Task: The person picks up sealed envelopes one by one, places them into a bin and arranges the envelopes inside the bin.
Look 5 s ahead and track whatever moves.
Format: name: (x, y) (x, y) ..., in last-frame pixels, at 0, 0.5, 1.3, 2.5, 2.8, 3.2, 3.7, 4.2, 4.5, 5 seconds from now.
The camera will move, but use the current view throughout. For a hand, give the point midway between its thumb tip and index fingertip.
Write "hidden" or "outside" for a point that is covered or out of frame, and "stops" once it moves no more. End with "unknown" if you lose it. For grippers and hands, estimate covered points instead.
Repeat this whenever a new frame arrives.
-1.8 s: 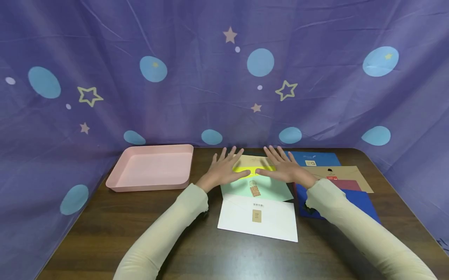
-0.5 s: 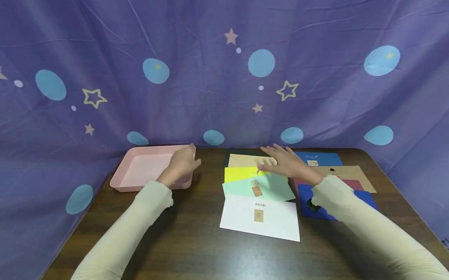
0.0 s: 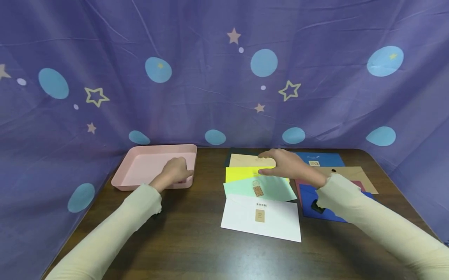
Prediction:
pink plastic tray: (156, 167) (165, 170) (185, 174) stops
white envelope: (261, 217) (261, 217) (261, 217) (261, 217) (262, 216) (263, 215) (263, 215) (264, 214) (267, 209) (271, 182)
left hand: (183, 174) (196, 180) (222, 181) (176, 158) (159, 159) (144, 162) (145, 169) (146, 169) stops
right hand: (253, 165) (258, 186) (262, 202) (267, 209) (268, 209) (269, 209) (269, 208) (275, 201) (277, 196) (285, 172)

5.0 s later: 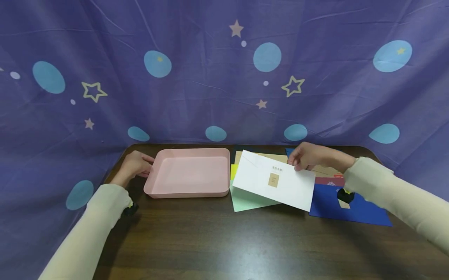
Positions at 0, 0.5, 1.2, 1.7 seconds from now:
white envelope: (274, 180) (270, 162) (261, 147) (245, 142)
right hand: (287, 170) (283, 151) (275, 134) (260, 128)

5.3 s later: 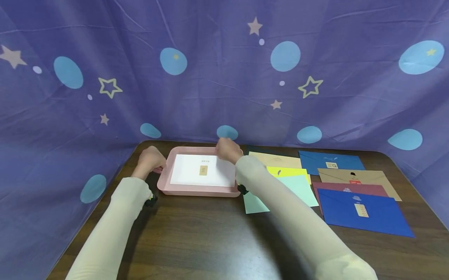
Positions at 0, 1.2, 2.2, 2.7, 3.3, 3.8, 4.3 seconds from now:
right hand: (214, 155) (213, 153) (239, 147) (265, 156) (283, 173) (288, 180) (289, 182)

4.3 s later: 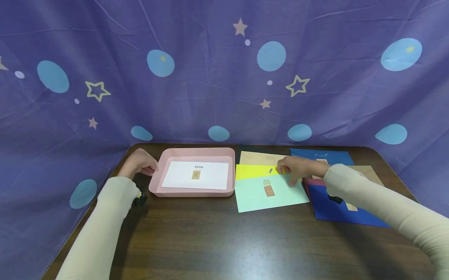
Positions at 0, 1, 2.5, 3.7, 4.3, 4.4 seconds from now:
mint green envelope: (271, 191) (270, 191) (271, 190) (278, 181) (274, 168) (270, 164)
right hand: (280, 180) (282, 181) (288, 176) (297, 166) (295, 153) (292, 150)

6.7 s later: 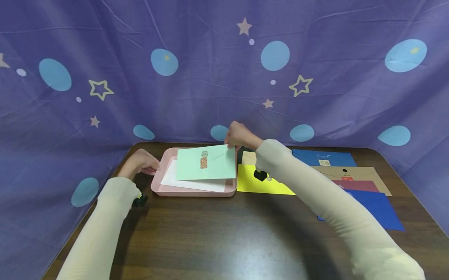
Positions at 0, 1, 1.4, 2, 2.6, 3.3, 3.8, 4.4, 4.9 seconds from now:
mint green envelope: (206, 163) (195, 168) stops
right hand: (222, 145) (216, 151) (219, 149) (218, 152) (214, 154) (219, 151) (239, 148) (267, 153) (285, 163)

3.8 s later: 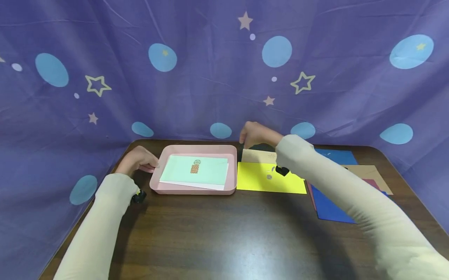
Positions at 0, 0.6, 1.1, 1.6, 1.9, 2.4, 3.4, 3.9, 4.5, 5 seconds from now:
yellow envelope: (271, 177) (271, 177) (271, 177) (271, 177) (271, 177) (271, 177) (272, 176) (272, 175) (273, 173) (274, 169)
right hand: (239, 146) (268, 152) (285, 162) (290, 168) (289, 169) (290, 170) (291, 171) (291, 167) (293, 163) (294, 158)

